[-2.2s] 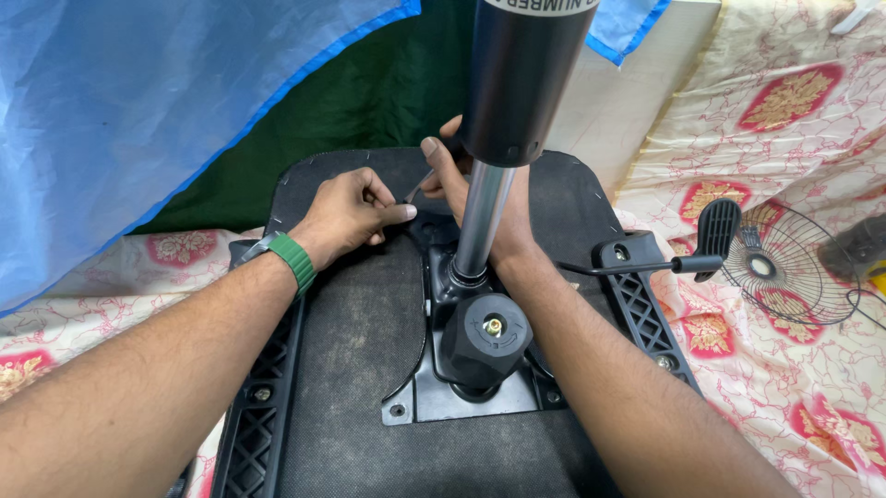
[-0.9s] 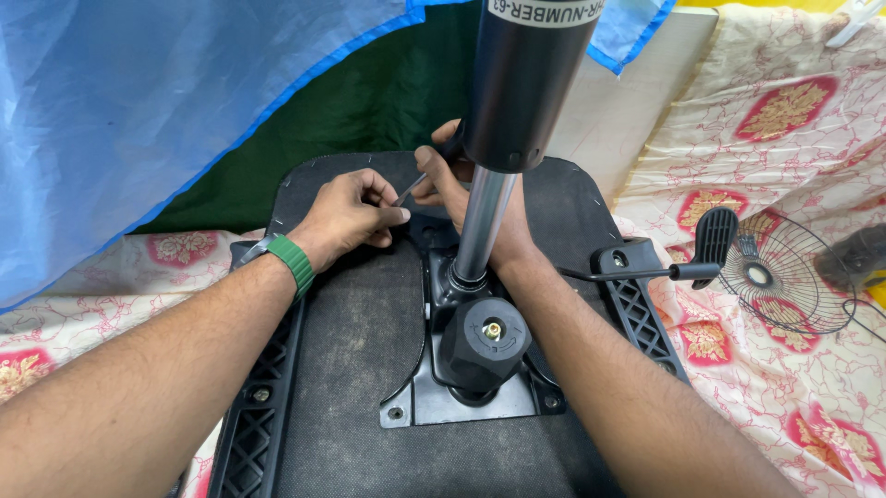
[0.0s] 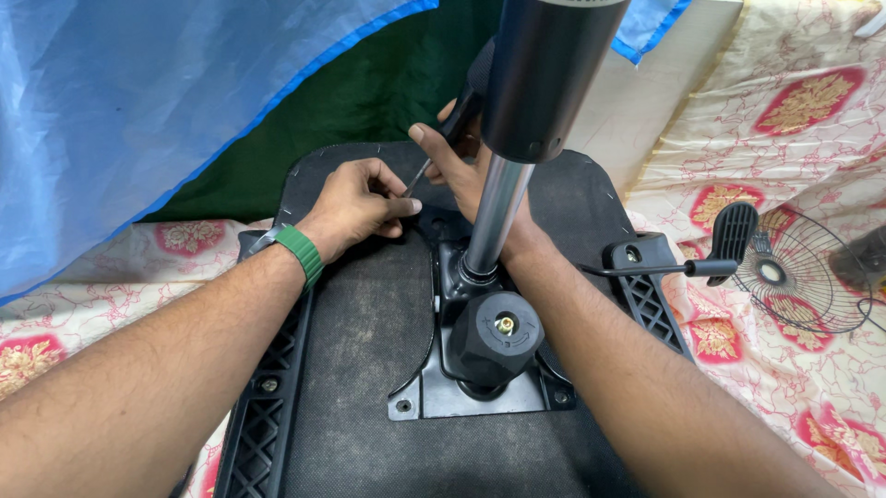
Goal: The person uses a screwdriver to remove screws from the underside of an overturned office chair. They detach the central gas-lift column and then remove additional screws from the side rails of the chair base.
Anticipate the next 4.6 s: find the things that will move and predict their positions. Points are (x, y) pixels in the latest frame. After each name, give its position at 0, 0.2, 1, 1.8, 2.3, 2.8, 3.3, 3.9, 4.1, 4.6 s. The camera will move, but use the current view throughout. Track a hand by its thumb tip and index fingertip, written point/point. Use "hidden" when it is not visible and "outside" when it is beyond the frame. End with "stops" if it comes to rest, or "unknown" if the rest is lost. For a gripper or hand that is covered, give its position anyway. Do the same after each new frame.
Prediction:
black-handled screwdriver: (455, 125) (451, 116) (446, 108) (450, 109) (447, 115) (455, 118) (446, 104) (428, 101) (424, 104) (449, 105)
right hand: (416, 132)/(438, 125) (410, 148)/(432, 115) (407, 158)/(431, 116) (414, 153)/(424, 114) (403, 161)/(436, 132) (409, 156)/(428, 131) (411, 157)/(427, 133) (401, 163)/(417, 147) (403, 166)/(411, 154) (410, 154)/(424, 145)

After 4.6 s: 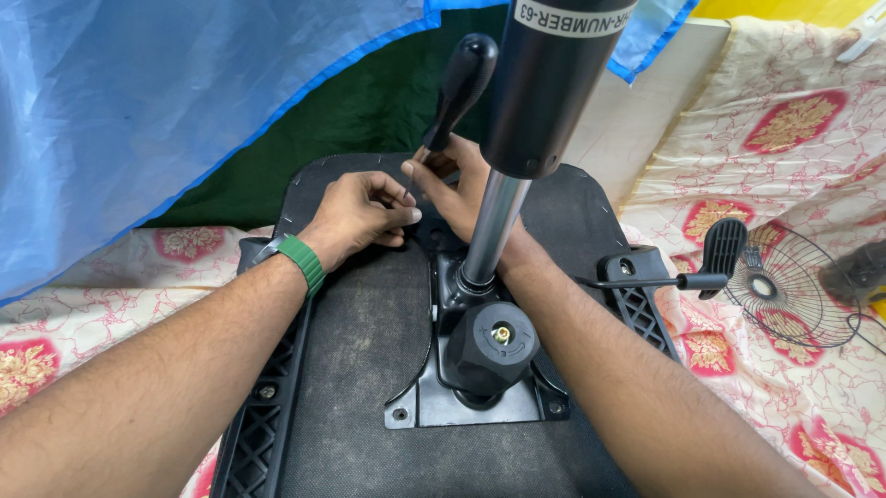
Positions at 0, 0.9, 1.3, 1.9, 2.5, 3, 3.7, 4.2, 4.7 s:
black-handled screwdriver: (446, 118) (435, 118) (434, 119) (430, 115) (417, 117) (420, 111) (428, 109) (423, 111) (429, 124)
left hand: (414, 215)/(409, 208) (408, 219)/(408, 209) (404, 223)/(401, 208) (404, 221)/(393, 213) (398, 220)/(395, 209) (406, 224)/(385, 216) (398, 220)/(391, 210) (402, 222)/(386, 216) (398, 220)/(393, 206)
right hand: (408, 165)/(422, 156) (400, 176)/(414, 173) (402, 173)/(412, 174) (398, 175)/(405, 175) (394, 178)/(405, 183) (393, 187)/(391, 171) (399, 187)/(408, 168) (391, 185)/(398, 180) (399, 188)/(392, 133)

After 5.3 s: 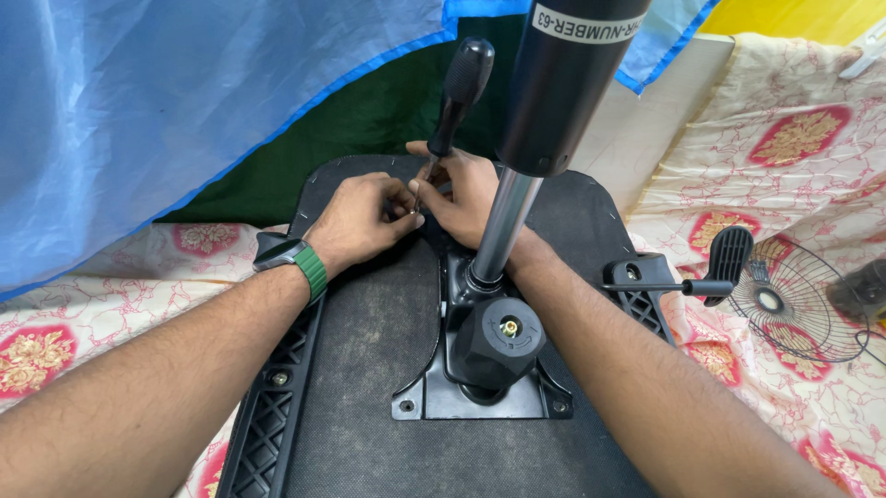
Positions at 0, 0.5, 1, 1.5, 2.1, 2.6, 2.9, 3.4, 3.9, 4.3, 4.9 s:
black-handled screwdriver: (448, 120) (447, 121) (455, 127) (453, 122) (454, 125) (453, 127) (455, 126) (457, 124) (456, 133) (458, 141) (456, 115)
right hand: (413, 182)/(413, 148) (412, 185)/(417, 160) (416, 185)/(419, 123) (412, 186)/(419, 129) (411, 183)/(415, 151) (413, 185)/(415, 150) (410, 183)/(414, 150) (415, 187)/(426, 181) (420, 188)/(428, 122) (420, 193)/(435, 113) (415, 179)/(432, 152)

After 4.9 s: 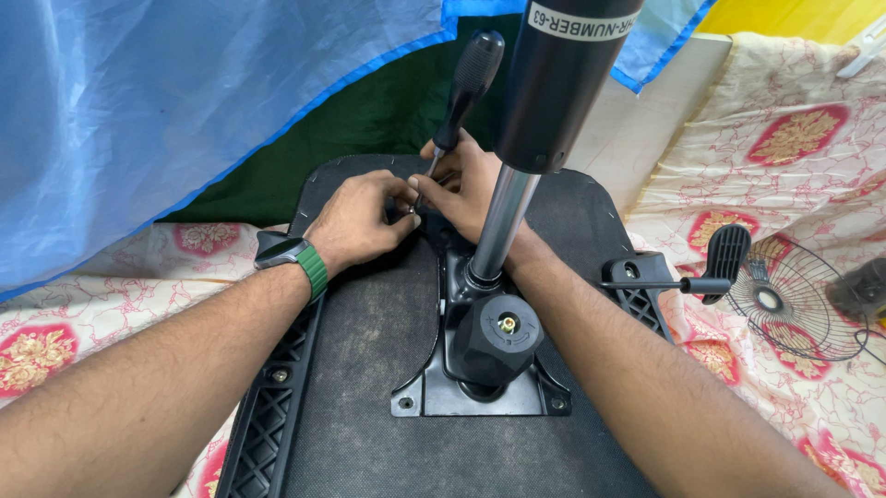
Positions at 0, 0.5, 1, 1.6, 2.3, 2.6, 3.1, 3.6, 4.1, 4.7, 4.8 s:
black-handled screwdriver: (455, 113) (460, 118) (460, 121) (459, 135) (457, 122) (444, 129) (444, 109) (446, 112) (449, 113) (457, 124) (458, 127)
right hand: (416, 178)/(432, 151) (417, 177)/(437, 161) (416, 179)/(434, 165) (421, 188)/(424, 142) (415, 184)/(426, 175) (411, 189)/(419, 184) (418, 183)/(416, 165) (423, 181)/(414, 161) (414, 181)/(417, 167) (414, 183)/(420, 186) (413, 183)/(419, 186)

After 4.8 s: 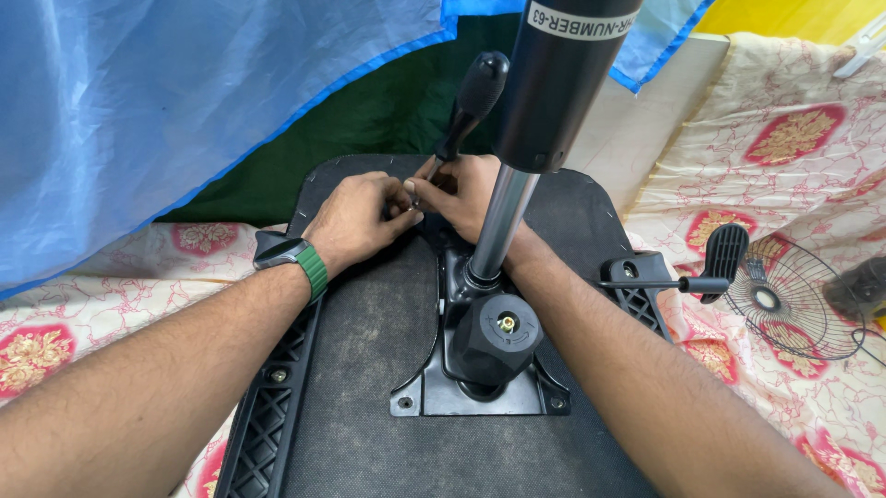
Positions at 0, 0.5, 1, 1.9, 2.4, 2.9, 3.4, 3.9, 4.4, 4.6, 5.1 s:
right hand: (412, 183)/(418, 186) (413, 180)/(422, 188) (413, 181)/(421, 187) (414, 181)/(416, 185) (414, 183)/(416, 178) (411, 177)/(422, 162) (412, 183)/(422, 159) (410, 186)/(420, 167) (411, 182)/(421, 173) (416, 183)/(423, 139) (418, 180)/(422, 136)

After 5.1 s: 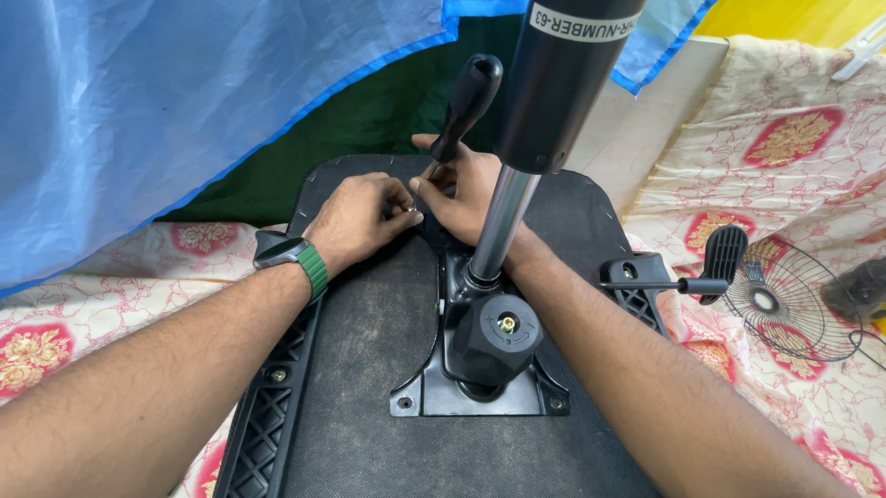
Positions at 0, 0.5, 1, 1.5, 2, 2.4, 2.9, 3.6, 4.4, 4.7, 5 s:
black-handled screwdriver: (454, 129) (450, 115) (438, 109) stops
left hand: (417, 220)/(401, 211) (409, 218)/(405, 207) (413, 218)/(406, 210) (413, 221)/(410, 204) (414, 220)/(405, 213) (415, 217)/(410, 207) (415, 215)/(409, 208) (414, 218)/(400, 211) (416, 211)/(413, 198) stops
right hand: (417, 181)/(420, 137) (413, 182)/(421, 146) (412, 184)/(428, 175) stops

